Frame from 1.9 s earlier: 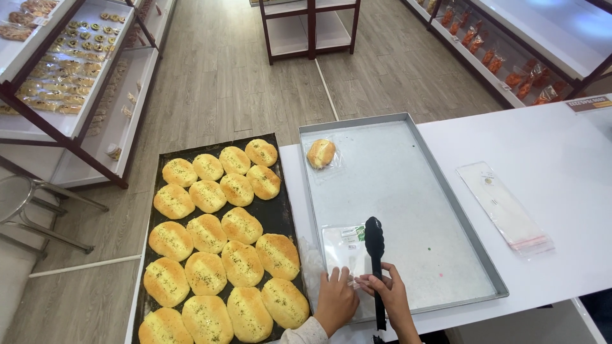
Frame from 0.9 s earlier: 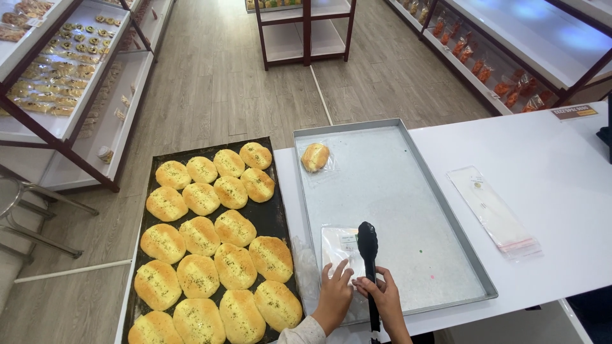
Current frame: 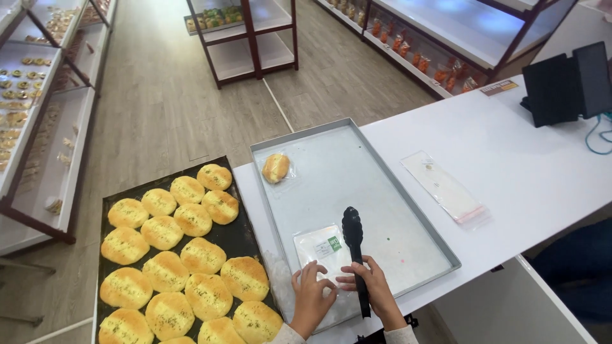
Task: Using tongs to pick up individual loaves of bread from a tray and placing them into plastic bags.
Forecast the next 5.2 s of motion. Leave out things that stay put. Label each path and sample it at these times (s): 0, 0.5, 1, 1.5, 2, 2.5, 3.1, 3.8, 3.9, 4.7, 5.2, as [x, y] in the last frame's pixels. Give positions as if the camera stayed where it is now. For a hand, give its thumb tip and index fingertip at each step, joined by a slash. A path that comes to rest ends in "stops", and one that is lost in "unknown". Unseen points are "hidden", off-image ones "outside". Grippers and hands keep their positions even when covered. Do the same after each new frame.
black tongs: [357, 256] [364, 273] [355, 272] [366, 272] [390, 257] [382, 255] [314, 282] [285, 277] [277, 285] outside outside
clear plastic bag: [321, 253] [323, 257] [314, 262] [318, 264] [308, 266] [307, 267] [269, 311] [245, 310] [245, 318] [237, 288] [233, 291]
left hand: [336, 290]/[333, 293] [344, 293]/[343, 297] [342, 294]/[339, 290] [330, 319]/[325, 304] [315, 285]/[322, 269] [308, 284]/[308, 282] [288, 316]/[298, 309] [244, 316]/[256, 323] [243, 313]/[262, 330] [254, 297]/[265, 283] [234, 274]/[249, 280]
right hand: [353, 262]/[352, 260] [361, 290]/[353, 264] [356, 299]/[347, 261] [363, 303]/[360, 269] [391, 280]/[381, 247] [388, 268]/[368, 251] [324, 312]/[300, 293] [288, 323]/[282, 270] [281, 328]/[275, 276] outside/[230, 338] outside

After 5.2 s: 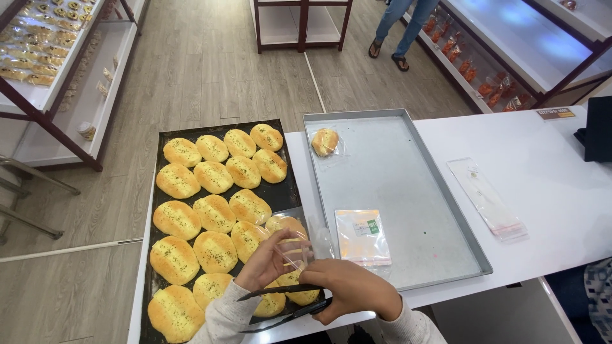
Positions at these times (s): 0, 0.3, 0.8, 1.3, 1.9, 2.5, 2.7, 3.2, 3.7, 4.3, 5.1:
black tongs: [286, 303] [293, 300] [373, 277] [347, 278] [342, 283] [340, 277] [344, 281] [335, 266] [341, 257] [317, 266] [321, 303]
clear plastic bag: [296, 240] [294, 234] [273, 203] [294, 215] [293, 214] [325, 241] [321, 242] [319, 235] [320, 230] [295, 244] [216, 245]
left hand: [286, 227]/[297, 237] [284, 234]/[289, 230] [274, 221]/[262, 192] [293, 219]/[279, 194] [296, 218]/[285, 193] [331, 253]/[314, 211] [330, 256]/[319, 215] [337, 260]/[316, 221] [300, 250]/[291, 214] [252, 275]/[288, 207] [199, 261]/[207, 219]
right hand: [316, 316]/[310, 292] [318, 317]/[306, 289] [370, 296]/[361, 278] [342, 291]/[343, 277] [342, 298]/[338, 287] [336, 292]/[335, 265] [343, 295]/[340, 278] [331, 286]/[331, 275] [334, 284]/[337, 262] [329, 289]/[307, 286] [332, 320]/[312, 327]

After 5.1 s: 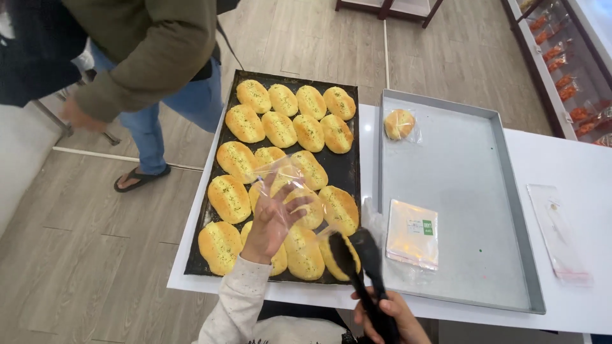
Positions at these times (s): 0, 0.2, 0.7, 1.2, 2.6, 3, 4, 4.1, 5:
black tongs: [367, 282] [395, 276] [368, 177] [362, 157] [368, 169] [371, 166] [363, 164] [361, 164] [365, 162]
clear plastic bag: [286, 195] [287, 199] [272, 211] [251, 199] [252, 215] [259, 211] [250, 227] [253, 228] [253, 232]
left hand: [274, 206]/[279, 166] [266, 202]/[274, 165] [242, 211]/[260, 170] [231, 209]/[242, 168] [230, 215]/[240, 176] [238, 213]/[246, 176] [233, 229]/[235, 192] [235, 229]/[237, 192] [237, 232]/[237, 197]
right hand: [378, 302]/[350, 300] [410, 288]/[378, 285] [367, 165]/[363, 188] [362, 146]/[355, 169] [366, 164]/[377, 184] [369, 160]/[379, 185] [362, 157]/[368, 173] [359, 160]/[365, 173] [365, 158]/[369, 169]

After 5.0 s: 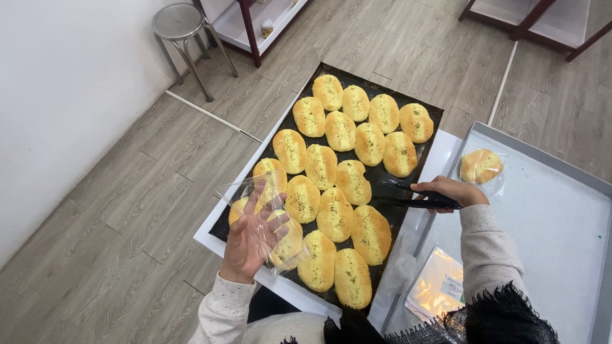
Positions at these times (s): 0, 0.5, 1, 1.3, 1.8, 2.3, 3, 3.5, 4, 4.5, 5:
black tongs: [413, 194] [404, 185] [405, 180] [399, 182] [386, 174] [383, 174] [369, 171] [413, 149] [450, 130] [418, 201] [414, 176]
clear plastic bag: [262, 222] [267, 220] [264, 221] [263, 221] [260, 224] [258, 222] [260, 224] [257, 212] [279, 215] [272, 215] [260, 209]
left hand: [244, 216]/[262, 184] [251, 217]/[268, 184] [245, 216]/[264, 183] [243, 218]/[264, 183] [237, 219]/[259, 184] [236, 217]/[260, 182] [241, 217]/[257, 188] [237, 209]/[246, 177] [250, 221]/[269, 177] [254, 202]/[274, 177] [241, 199]/[263, 173]
right hand: [413, 189]/[416, 203] [406, 173]/[413, 196] [405, 167]/[414, 191] [395, 167]/[415, 192] [378, 157]/[409, 176] [371, 157]/[402, 174] [365, 162]/[390, 167] unknown

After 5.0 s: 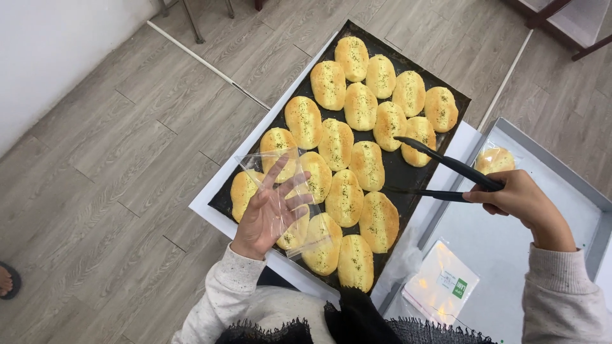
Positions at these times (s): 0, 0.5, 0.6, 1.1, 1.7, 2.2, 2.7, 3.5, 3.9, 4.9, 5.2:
black tongs: [442, 178] [429, 178] [427, 178] [420, 173] [420, 173] [421, 175] [416, 172] [414, 172] [410, 173] [410, 185] [417, 187]
clear plastic bag: [284, 202] [280, 202] [279, 201] [276, 201] [276, 202] [273, 202] [275, 202] [270, 203] [276, 202] [265, 198] [262, 198]
left hand: [268, 192]/[287, 158] [263, 191]/[284, 157] [261, 192]/[283, 156] [256, 193]/[278, 155] [259, 193]/[281, 154] [253, 193]/[277, 155] [255, 193]/[278, 155] [248, 196]/[273, 155] [254, 194]/[279, 156] [241, 188]/[276, 151] [239, 185]/[272, 152]
right hand: [464, 198]/[480, 203] [444, 197]/[455, 201] [443, 195]/[454, 200] [438, 186]/[455, 189] [438, 189]/[449, 193] [438, 191]/[449, 194] [433, 187]/[452, 190] [431, 188]/[449, 190] [428, 189]/[435, 186] [423, 214]/[431, 210] [427, 222]/[434, 220]

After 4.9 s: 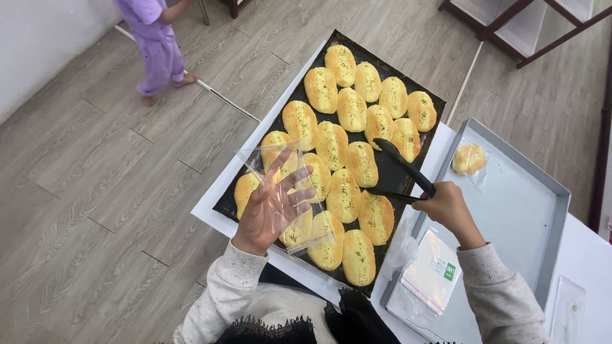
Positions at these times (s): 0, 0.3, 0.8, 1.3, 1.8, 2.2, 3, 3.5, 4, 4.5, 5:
black tongs: [404, 182] [410, 183] [409, 180] [410, 183] [416, 188] [413, 183] [395, 173] [399, 183] [390, 182] [385, 177] [387, 175]
clear plastic bag: [283, 197] [280, 197] [276, 199] [269, 202] [293, 203] [310, 207] [304, 213] [299, 213] [300, 209] [302, 206] [296, 205]
left hand: [264, 187]/[288, 153] [261, 185]/[285, 153] [255, 187]/[280, 154] [246, 190]/[268, 157] [276, 192]/[293, 159] [298, 195]/[311, 162] [291, 208]/[300, 168] [285, 208]/[297, 167] [284, 202]/[295, 164] [286, 198]/[296, 160] [278, 197]/[290, 161]
right hand: [417, 207]/[423, 203] [421, 214]/[427, 212] [422, 206]/[429, 201] [432, 211]/[437, 207] [431, 213]/[435, 209] [434, 217]/[432, 210] [404, 192]/[407, 198] [405, 182]/[408, 201] [398, 186]/[404, 200] [400, 184]/[408, 192] [404, 181]/[413, 190]

